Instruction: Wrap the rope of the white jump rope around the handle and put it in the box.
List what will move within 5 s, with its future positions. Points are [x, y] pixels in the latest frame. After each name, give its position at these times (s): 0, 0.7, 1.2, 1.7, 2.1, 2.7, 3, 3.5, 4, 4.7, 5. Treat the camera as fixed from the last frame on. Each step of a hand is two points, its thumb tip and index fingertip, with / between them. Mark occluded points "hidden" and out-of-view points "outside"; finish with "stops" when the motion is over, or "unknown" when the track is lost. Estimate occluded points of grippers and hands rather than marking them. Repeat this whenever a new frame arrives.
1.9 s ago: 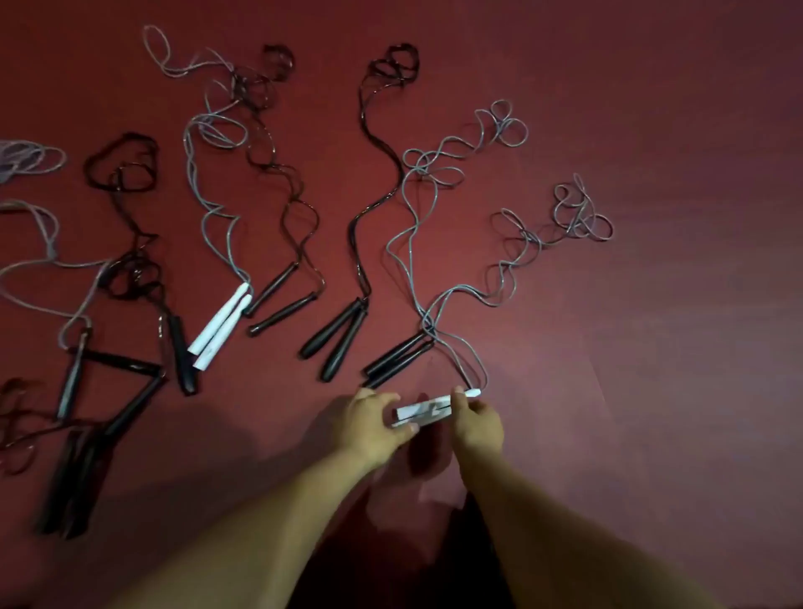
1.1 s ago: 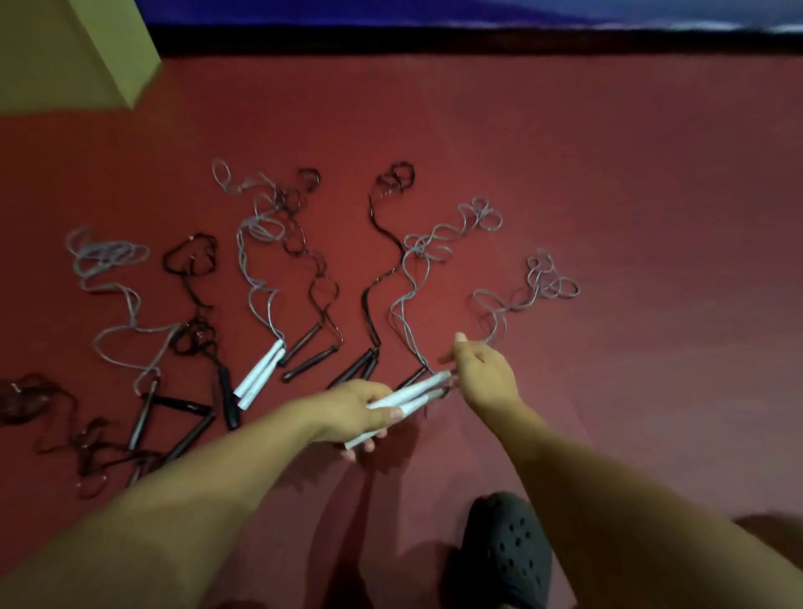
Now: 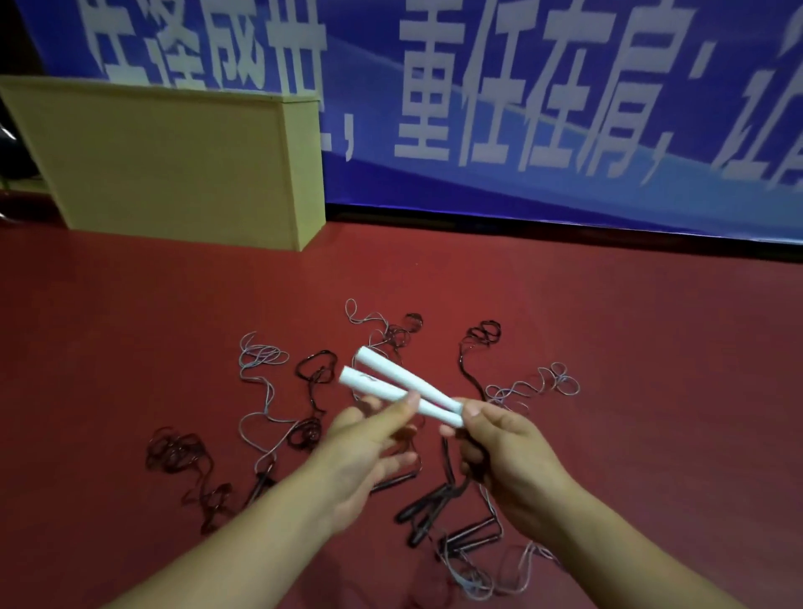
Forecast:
white-handled jump rope with gray cord: [401, 387] [338, 339] [413, 437] [384, 424] [352, 432] [360, 418] [345, 419] [375, 441] [328, 367] [324, 407] [386, 460]
left hand: [421, 401]/[415, 400] [353, 359]/[357, 364] [401, 457]/[402, 466] [378, 444]/[389, 443] [353, 431]/[366, 435] [353, 426]/[358, 435] [345, 425]/[348, 439] [368, 442]/[372, 460] [332, 381]/[335, 385] [321, 426]/[324, 411] [376, 485]/[364, 473]
right hand: [460, 409]/[438, 407] [456, 394]/[456, 426] [441, 374]/[443, 399] [401, 379]/[425, 411] [372, 384]/[383, 406] [412, 399]/[420, 405] [428, 398]/[470, 408] [434, 368]/[442, 380] [388, 404]/[385, 407] [402, 380]/[409, 390] [414, 368]/[415, 375]

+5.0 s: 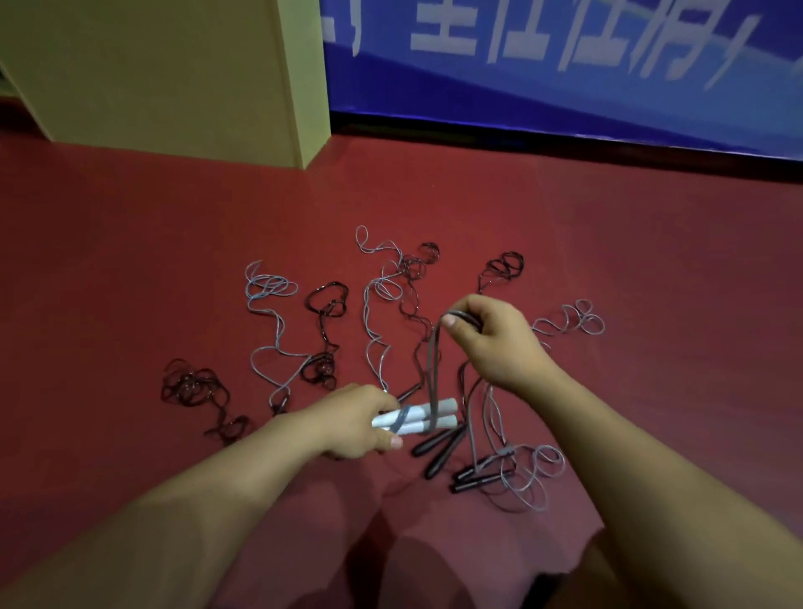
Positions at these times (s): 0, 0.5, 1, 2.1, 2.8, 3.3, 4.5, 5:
white-handled jump rope with gray cord: [412, 419] [429, 368] [341, 311] [423, 405] [377, 309] [368, 334] [408, 320] [373, 307]
left hand: [399, 442]/[386, 429] [425, 398]/[431, 384] [339, 336]/[348, 328] [406, 424]/[407, 424] [372, 325]/[379, 341] [363, 348]/[356, 348] [398, 332]/[412, 347] [366, 329]/[369, 344]
right hand: [446, 318]/[447, 327] [459, 342]/[460, 336] [418, 359]/[406, 348] [412, 352]/[426, 345] [391, 349]/[387, 358] [390, 369]/[406, 386] [419, 342]/[411, 344] [403, 363]/[401, 378]

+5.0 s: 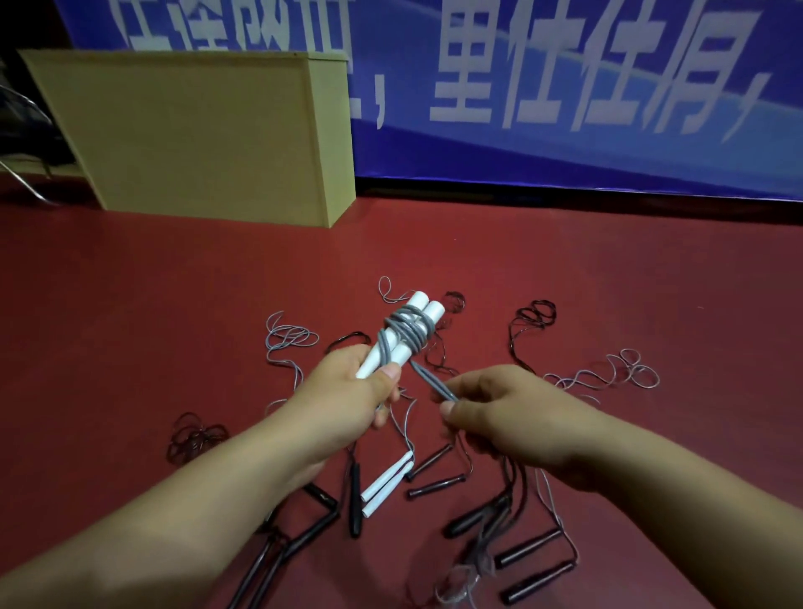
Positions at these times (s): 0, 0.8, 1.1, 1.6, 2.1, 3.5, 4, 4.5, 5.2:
white-handled jump rope with gray cord: [399, 338] [449, 422] [459, 447] [511, 437] [440, 350] [474, 466] [506, 464] [438, 342] [392, 358]
left hand: [391, 366]/[395, 383] [425, 447]/[411, 446] [429, 469]/[416, 464] [483, 484]/[470, 491] [436, 385]/[420, 412] [445, 486]/[432, 482] [461, 493]/[452, 492] [426, 380]/[413, 389] [383, 378]/[373, 385]
right hand: [437, 407]/[435, 426] [458, 363]/[452, 372] [458, 386]/[488, 359] [476, 401]/[482, 397] [451, 390]/[453, 416] [471, 404]/[496, 393] [481, 396]/[486, 390] [448, 388]/[457, 423] [423, 430]/[446, 451]

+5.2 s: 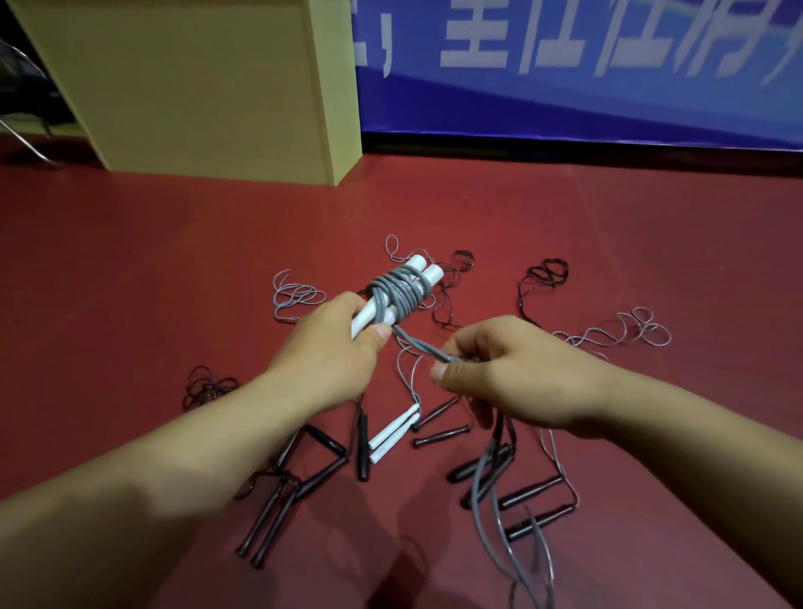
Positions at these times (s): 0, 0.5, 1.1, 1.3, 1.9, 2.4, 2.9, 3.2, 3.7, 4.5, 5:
white-handled jump rope with gray cord: [395, 296] [435, 352] [484, 406] [499, 418] [509, 343] [425, 291] [390, 289] [417, 312] [467, 372] [503, 436] [482, 271]
left hand: [387, 320]/[377, 326] [421, 371]/[406, 366] [459, 425]/[445, 427] [478, 436]/[463, 435] [456, 384]/[471, 382] [410, 323]/[417, 327] [380, 317]/[382, 317] [404, 338]/[400, 335] [447, 386]/[444, 382] [454, 440]/[427, 437] [461, 315]/[461, 331]
right hand: [426, 367]/[450, 387] [458, 325]/[454, 332] [473, 352]/[500, 343] [485, 357]/[496, 349] [477, 359]/[475, 356] [439, 346]/[435, 379] [440, 376]/[450, 390] [443, 356]/[455, 371] [475, 327]/[486, 346] [467, 357]/[491, 343] [459, 320]/[473, 364]

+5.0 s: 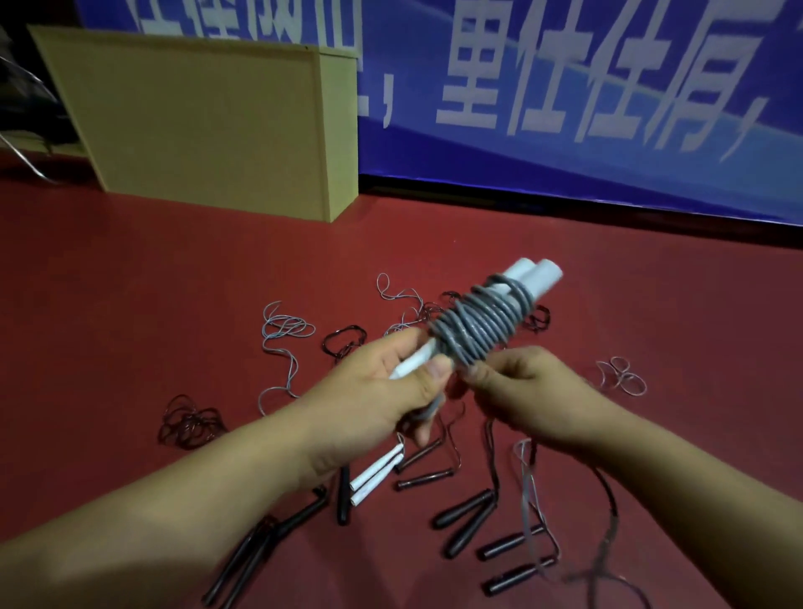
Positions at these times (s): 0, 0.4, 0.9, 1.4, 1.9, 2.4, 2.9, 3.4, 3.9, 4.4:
white-handled jump rope with gray cord: [474, 323] [397, 319] [412, 361] [467, 460] [497, 494] [484, 464] [509, 372] [422, 337] [407, 373] [474, 471]
left hand: [455, 362]/[455, 376] [387, 341]/[372, 364] [397, 377]/[381, 386] [436, 460]/[407, 454] [455, 493]/[430, 492] [448, 470]/[429, 475] [465, 409]/[448, 425] [406, 353]/[382, 384] [396, 382]/[366, 392] [438, 454]/[424, 458]
right hand: [452, 366]/[463, 407] [432, 404]/[442, 415] [423, 420]/[455, 438] [447, 399]/[468, 388] [458, 424]/[477, 411] [481, 374]/[498, 369] [477, 369]/[491, 381] [420, 402]/[441, 424] [444, 407]/[462, 424] [453, 395]/[471, 402]

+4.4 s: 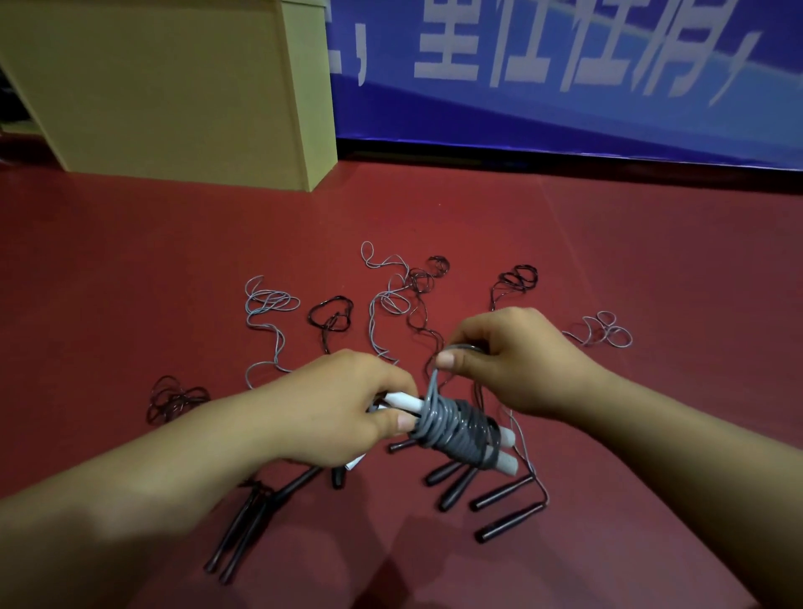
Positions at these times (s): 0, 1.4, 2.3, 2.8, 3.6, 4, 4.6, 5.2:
white-handled jump rope with gray cord: [454, 429] [385, 349] [452, 407] [437, 338] [367, 355] [373, 348] [382, 345] [399, 357]
left hand: [416, 415]/[402, 421] [371, 352]/[352, 362] [401, 374]/[401, 387] [395, 292]/[405, 306] [376, 263]/[395, 305] [439, 344]/[418, 327] [412, 358]/[429, 320] [418, 344]/[430, 307]
right hand: [430, 356]/[450, 362] [391, 358]/[429, 377] [419, 326]/[424, 346] [450, 271]/[445, 290] [388, 291]/[387, 316] [431, 277]/[444, 304] [433, 286]/[432, 305] [428, 291]/[436, 279]

